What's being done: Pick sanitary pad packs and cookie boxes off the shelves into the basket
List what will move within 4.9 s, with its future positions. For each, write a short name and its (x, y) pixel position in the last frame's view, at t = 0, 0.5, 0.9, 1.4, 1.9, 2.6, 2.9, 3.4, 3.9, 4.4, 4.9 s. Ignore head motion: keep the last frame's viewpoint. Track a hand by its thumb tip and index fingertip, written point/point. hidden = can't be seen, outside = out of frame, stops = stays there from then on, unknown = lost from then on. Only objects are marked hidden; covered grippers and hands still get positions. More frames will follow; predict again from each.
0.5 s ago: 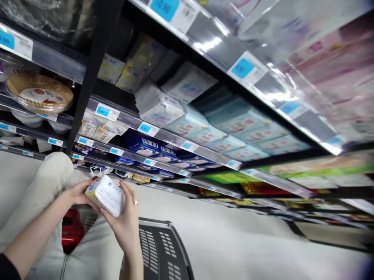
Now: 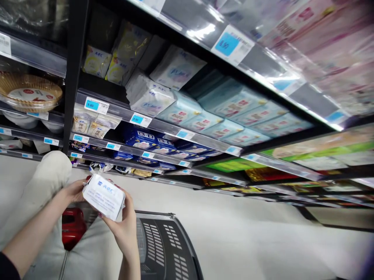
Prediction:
left hand: (96, 179)/(106, 185) (90, 184)/(101, 168) (91, 194)/(100, 169) (90, 195)/(102, 172) (90, 194)/(102, 172) (89, 195)/(103, 172) (91, 186)/(105, 178) (96, 192)/(105, 170) (96, 193)/(105, 172) (95, 193)/(105, 172) (88, 185)/(104, 168)

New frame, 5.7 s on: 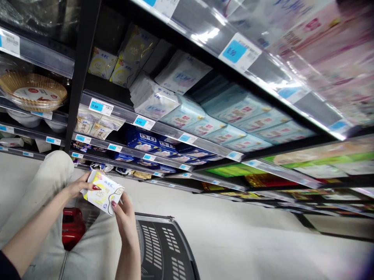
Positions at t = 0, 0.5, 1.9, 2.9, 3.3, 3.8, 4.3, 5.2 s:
left hand: (95, 190)/(104, 172) (95, 191)/(105, 172) (95, 192)/(104, 172) (94, 195)/(105, 173) (95, 195)/(105, 175) (97, 179)/(104, 178) (89, 168)/(102, 181) (96, 194)/(110, 174)
right hand: (112, 201)/(113, 188) (112, 201)/(113, 188) (117, 203)/(121, 186) (112, 202)/(120, 182) (111, 202)/(120, 183) (104, 195)/(123, 186) (87, 192)/(111, 184) (118, 191)/(109, 189)

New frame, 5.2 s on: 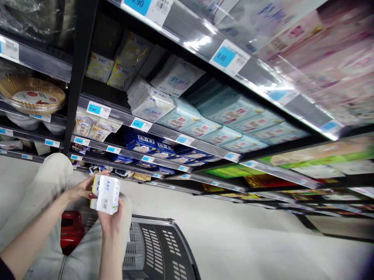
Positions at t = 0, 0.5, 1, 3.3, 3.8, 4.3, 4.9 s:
white and yellow ABC sanitary pad pack: (100, 68) (100, 68) (100, 68) hidden (99, 77) (103, 200) (104, 194)
left hand: (94, 196)/(108, 176) (95, 197)/(108, 176) (97, 188)/(102, 175) unknown
right hand: (116, 193)/(107, 191) (115, 193)/(105, 190) (114, 193)/(117, 186) unknown

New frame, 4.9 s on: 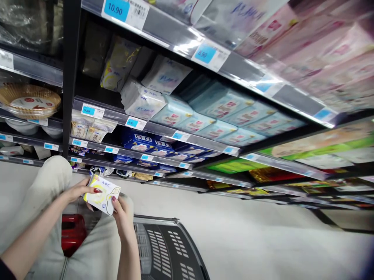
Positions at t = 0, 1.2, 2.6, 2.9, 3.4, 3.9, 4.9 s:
white and yellow ABC sanitary pad pack: (102, 194) (105, 201) (105, 198) stops
left hand: (98, 192)/(99, 181) (95, 211)/(105, 184) (93, 214)/(105, 182) (93, 214)/(105, 182) (88, 209)/(104, 175) (92, 205)/(102, 174) (87, 212)/(102, 174)
right hand: (110, 196)/(106, 195) (107, 216)/(117, 193) (104, 213)/(115, 190) (104, 212)/(115, 190) (104, 212)/(115, 191) (109, 213)/(119, 186) (103, 216)/(118, 187)

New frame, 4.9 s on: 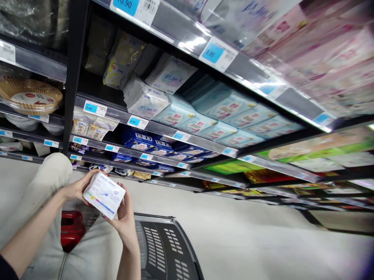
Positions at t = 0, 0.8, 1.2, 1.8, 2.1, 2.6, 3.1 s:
left hand: (87, 209)/(102, 172) (88, 211)/(103, 170) (94, 197)/(104, 173) (87, 213)/(101, 180) (89, 211)/(102, 181) stops
right hand: (103, 213)/(119, 185) (103, 213)/(118, 185) (99, 220)/(122, 182) (99, 211)/(112, 187) (100, 212)/(112, 189) stops

